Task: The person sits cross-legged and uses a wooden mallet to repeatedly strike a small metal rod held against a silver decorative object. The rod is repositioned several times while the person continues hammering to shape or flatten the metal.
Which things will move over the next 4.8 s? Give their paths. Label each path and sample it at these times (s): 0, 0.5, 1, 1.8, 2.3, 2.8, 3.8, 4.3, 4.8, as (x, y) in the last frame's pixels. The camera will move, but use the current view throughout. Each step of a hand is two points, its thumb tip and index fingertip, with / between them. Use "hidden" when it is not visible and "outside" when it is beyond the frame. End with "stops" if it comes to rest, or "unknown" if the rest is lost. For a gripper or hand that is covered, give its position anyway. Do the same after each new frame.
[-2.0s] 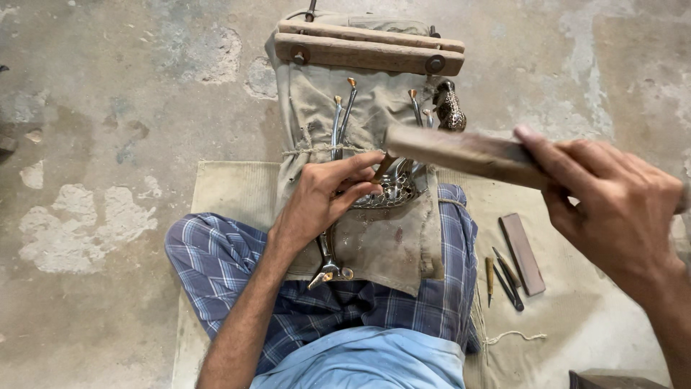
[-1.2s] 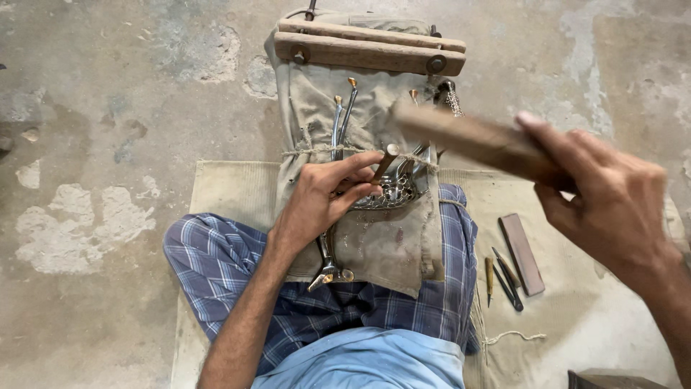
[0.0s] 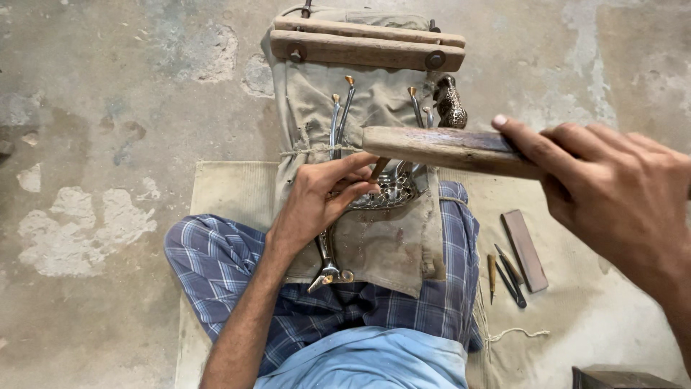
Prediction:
wooden mallet stick: (520, 157) (522, 163) (526, 157) (516, 122) (521, 133) (526, 151) (527, 157) (526, 162) (525, 164)
right hand: (539, 173)/(516, 129) (534, 174)/(512, 134) (539, 172)/(528, 114) (541, 177)/(538, 107) (532, 178)/(523, 113) (538, 173)/(524, 119) (537, 176)/(522, 126) (544, 180)/(528, 133) (543, 177)/(531, 121)

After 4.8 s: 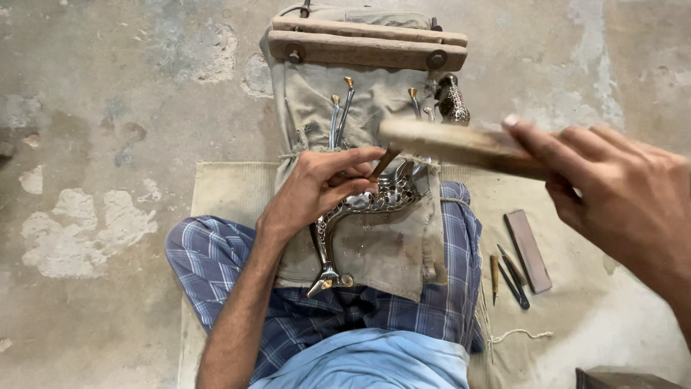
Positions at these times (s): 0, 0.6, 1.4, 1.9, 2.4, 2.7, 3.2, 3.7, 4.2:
wooden mallet stick: (529, 158) (534, 148) (527, 144) (528, 151) (516, 117) (520, 153) (522, 157) (520, 147) (522, 151)
right hand: (548, 172)/(537, 113) (546, 167)/(527, 118) (538, 164)/(517, 112) (546, 171)/(521, 123) (527, 164)/(520, 104) (536, 169)/(522, 117) (535, 174)/(512, 130) (544, 175)/(528, 112) (534, 173)/(513, 122)

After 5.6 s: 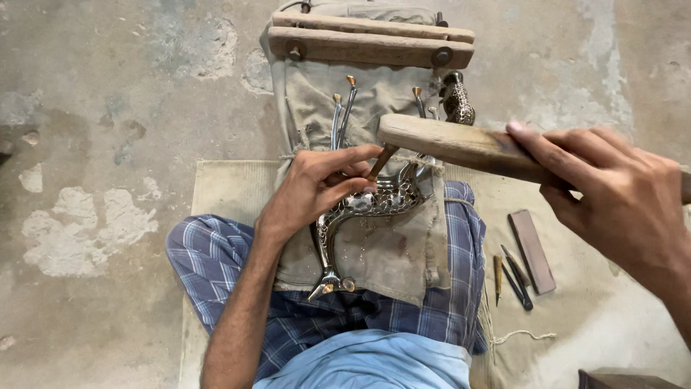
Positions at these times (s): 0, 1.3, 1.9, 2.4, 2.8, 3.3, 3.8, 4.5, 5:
wooden mallet stick: (531, 159) (526, 164) (534, 121) (507, 139) (507, 110) (515, 115) (516, 131) (518, 143) (506, 147)
small metal punch rod: (382, 160) (377, 154) (379, 143) (380, 144) (382, 140) (380, 141) stops
left hand: (368, 185)/(378, 149) (363, 180)/(373, 143) (373, 175)/(378, 132) stops
right hand: (540, 180)/(528, 128) (533, 190)/(515, 136) (460, 214)/(463, 185) (519, 165)/(513, 112) (519, 166)/(506, 108) (524, 162)/(530, 98) (528, 163)/(521, 104) (531, 172)/(518, 120) (516, 182)/(518, 124)

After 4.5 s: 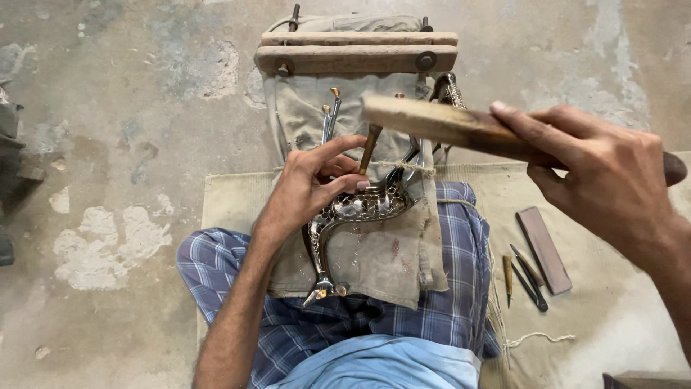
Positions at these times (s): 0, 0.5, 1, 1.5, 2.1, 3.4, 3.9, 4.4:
wooden mallet stick: (516, 137) (500, 142) (495, 170) (508, 135) (506, 171) (512, 173) (512, 176) (516, 170)
small metal punch rod: (368, 150) (368, 150) (385, 152) (393, 156) stops
left hand: (358, 178)/(364, 139) (360, 182)/(366, 141) (374, 186)/(383, 144) (375, 185)/(390, 144) (376, 184)/(390, 144) (378, 188)/(394, 150) (380, 192)/(396, 153) (377, 187)/(393, 148)
right hand: (533, 166)/(512, 113) (516, 178)/(508, 118) (508, 197)/(491, 146) (512, 186)/(525, 130) (519, 195)/(523, 146) (526, 199)/(519, 152) (522, 202)/(521, 153) (529, 195)/(526, 145)

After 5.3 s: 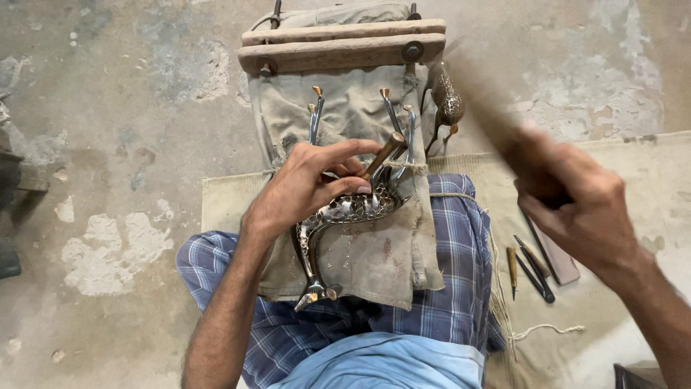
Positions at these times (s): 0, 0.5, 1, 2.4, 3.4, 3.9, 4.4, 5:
wooden mallet stick: (510, 143) (513, 166) (507, 169) (516, 134) (587, 137) (549, 219) (540, 225) (534, 159)
small metal punch rod: (383, 155) (384, 156) (380, 156) (369, 141) (264, 218) (276, 292) (367, 231) (412, 150)
large silver deer figurine: (352, 209) (352, 209) (352, 209) (352, 209) (352, 209) (356, 202) (340, 222) (340, 222)
left hand: (364, 186)/(380, 145) (365, 185)/(381, 146) (360, 186)/(377, 146) (368, 177)/(365, 132) (294, 231)/(277, 210) (314, 282)/(277, 279) (382, 248)/(374, 233) (391, 174)/(410, 136)
right hand: (517, 193)/(513, 139) (521, 194)/(514, 144) (522, 194)/(517, 143) (527, 162)/(504, 101) (525, 200)/(544, 163) (477, 222)/(496, 211) (466, 227)/(477, 218) (486, 216)/(505, 203)

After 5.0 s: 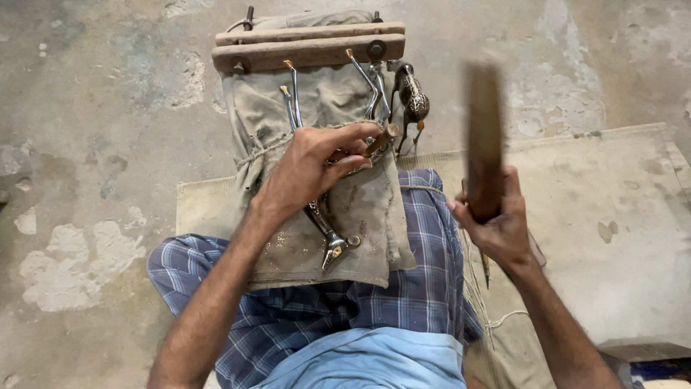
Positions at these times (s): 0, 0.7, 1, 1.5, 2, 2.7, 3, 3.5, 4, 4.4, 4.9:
wooden mallet stick: (484, 151) (471, 157) (505, 151) (507, 156) (522, 158) (507, 165) (499, 170) (475, 176) (525, 189) (515, 128) (480, 134)
small metal punch rod: (380, 142) (382, 146) (383, 146) (384, 147) (386, 148) (388, 147) (390, 148) (387, 150) (369, 131) stops
left hand: (364, 164)/(378, 128) (365, 165)/(380, 138) (362, 166)/(380, 138) (364, 165)/(381, 138) (365, 167)/(385, 139) (364, 168)/(386, 140) (365, 166)/(386, 141) (361, 165)/(388, 142) (353, 155)/(363, 121) (357, 160)/(367, 124) (358, 160)/(367, 124)
right hand: (449, 204)/(464, 191) (471, 185)/(493, 166) (475, 189)/(495, 168) (495, 183)/(515, 144) (495, 186)/(511, 163) (495, 183)/(510, 168) (492, 189)/(504, 166) (491, 193)/(504, 171) (442, 230)/(454, 217) (466, 188)/(479, 188) (499, 158)/(514, 140)

